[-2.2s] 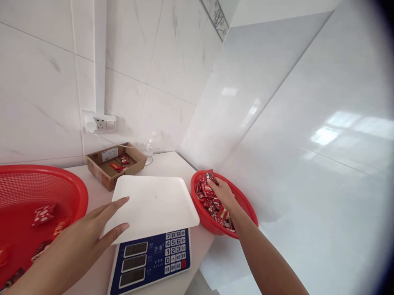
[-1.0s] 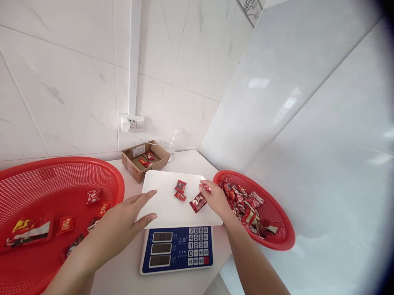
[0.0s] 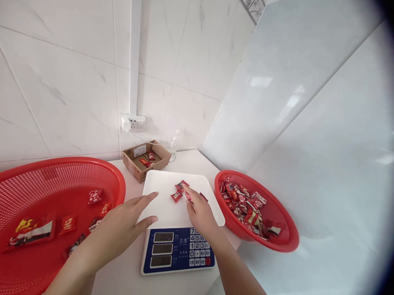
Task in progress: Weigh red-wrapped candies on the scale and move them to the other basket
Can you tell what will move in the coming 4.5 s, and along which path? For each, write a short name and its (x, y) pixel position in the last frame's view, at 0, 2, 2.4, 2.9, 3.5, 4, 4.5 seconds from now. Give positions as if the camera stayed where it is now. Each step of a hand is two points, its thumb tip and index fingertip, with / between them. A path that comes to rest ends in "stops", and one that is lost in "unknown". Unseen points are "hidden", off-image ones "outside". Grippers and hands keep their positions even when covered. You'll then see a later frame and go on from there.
red candy with white round logo: hidden hidden (237, 196) (220, 196) (238, 209) (240, 207) (193, 207)
left hand: (155, 214)/(156, 194) (152, 218)/(156, 195) (153, 218)/(157, 196) (152, 217)/(156, 195) (152, 197)/(149, 185) (155, 200)/(153, 188) (153, 200)/(153, 188)
right hand: (188, 201)/(181, 185) (240, 205)/(239, 201) (236, 196)/(235, 189) (217, 196)/(214, 187) (242, 208)/(244, 201) (240, 209)/(242, 202) (206, 211)/(208, 195)

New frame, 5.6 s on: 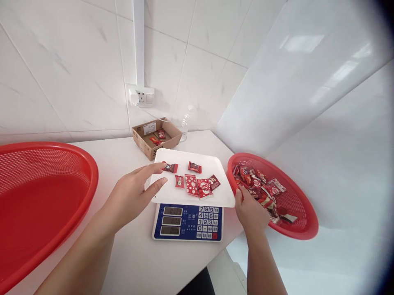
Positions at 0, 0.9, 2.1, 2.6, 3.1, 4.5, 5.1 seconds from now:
oblong red and black candy: (171, 167) (171, 167) (171, 167) (171, 167) (173, 166) hidden (49, 183)
left hand: (165, 178)/(164, 166) (165, 179)/(166, 167) (165, 178)/(166, 166) (165, 179)/(165, 166) (174, 183)/(174, 170) (118, 179)/(109, 163) (219, 192)/(214, 175)

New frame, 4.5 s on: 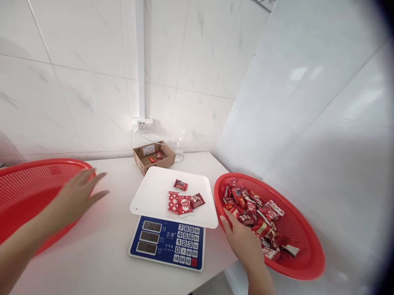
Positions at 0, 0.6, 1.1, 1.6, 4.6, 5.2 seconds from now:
dark red square candy: (197, 201) (197, 200) (190, 183) (172, 201) hidden hidden
left hand: (107, 187)/(106, 175) (201, 211)/(199, 193) (192, 190)/(192, 182) (166, 211)/(178, 203) (150, 193)/(156, 181) (149, 193)/(155, 182)
right hand: (225, 217)/(225, 211) (224, 216)/(224, 210) (224, 217)/(225, 211) (224, 217)/(225, 209) (245, 217)/(249, 207) (255, 187)/(253, 186)

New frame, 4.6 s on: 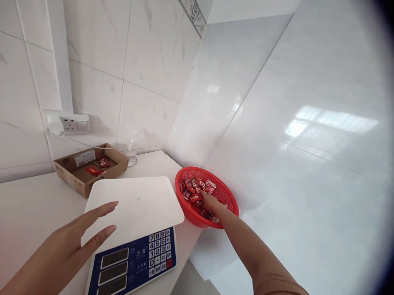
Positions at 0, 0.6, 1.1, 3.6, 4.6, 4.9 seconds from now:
large red packet with yellow stripes: hidden (210, 195) (125, 209) stops
dark red candy with white emblem: hidden hidden (158, 200) (149, 201) stops
red candy with yellow lettering: hidden hidden hidden hidden (185, 201) (151, 216)
dark red candy with white flower label: hidden hidden hidden hidden (194, 189) (158, 200)
right hand: (200, 203)/(200, 194) (205, 178)/(203, 177) (152, 181)/(151, 179) (207, 219)/(204, 204) (190, 190)/(194, 180) (160, 202)/(164, 190)

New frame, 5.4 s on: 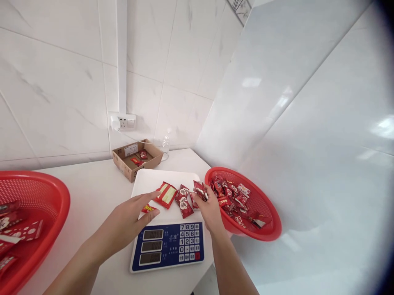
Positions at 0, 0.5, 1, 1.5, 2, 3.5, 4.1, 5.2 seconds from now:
white and red candy packets: (200, 191) (176, 241) (178, 231) (151, 206) (131, 194) (107, 185) (101, 189) (96, 200)
small dark red candy: hidden hidden (189, 245) (195, 227) (180, 216) (224, 238) (219, 236) (216, 235)
right hand: (193, 191)/(197, 185) (164, 242)/(164, 227) (175, 243)/(178, 233) (185, 229)/(183, 212) (181, 214)/(173, 206) (217, 230)/(219, 226) (214, 229)/(216, 226) (211, 229)/(214, 225)

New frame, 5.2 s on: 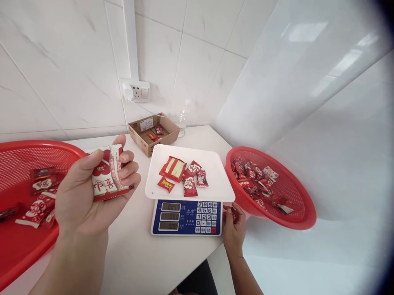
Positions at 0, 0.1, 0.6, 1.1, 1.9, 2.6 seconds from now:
white and red candy packets: (108, 173) (109, 174) (110, 174) (116, 169) (226, 222) (224, 251)
left hand: (110, 154)/(119, 139) (112, 153)/(120, 141) (111, 154)/(119, 142) (113, 173)/(114, 134) (191, 230)/(221, 210) (238, 289)/(238, 218)
right hand: (229, 208)/(231, 204) (230, 208)/(231, 204) (229, 208)/(231, 204) (229, 208)/(231, 203) (235, 218)/(234, 202) (229, 242)/(220, 219)

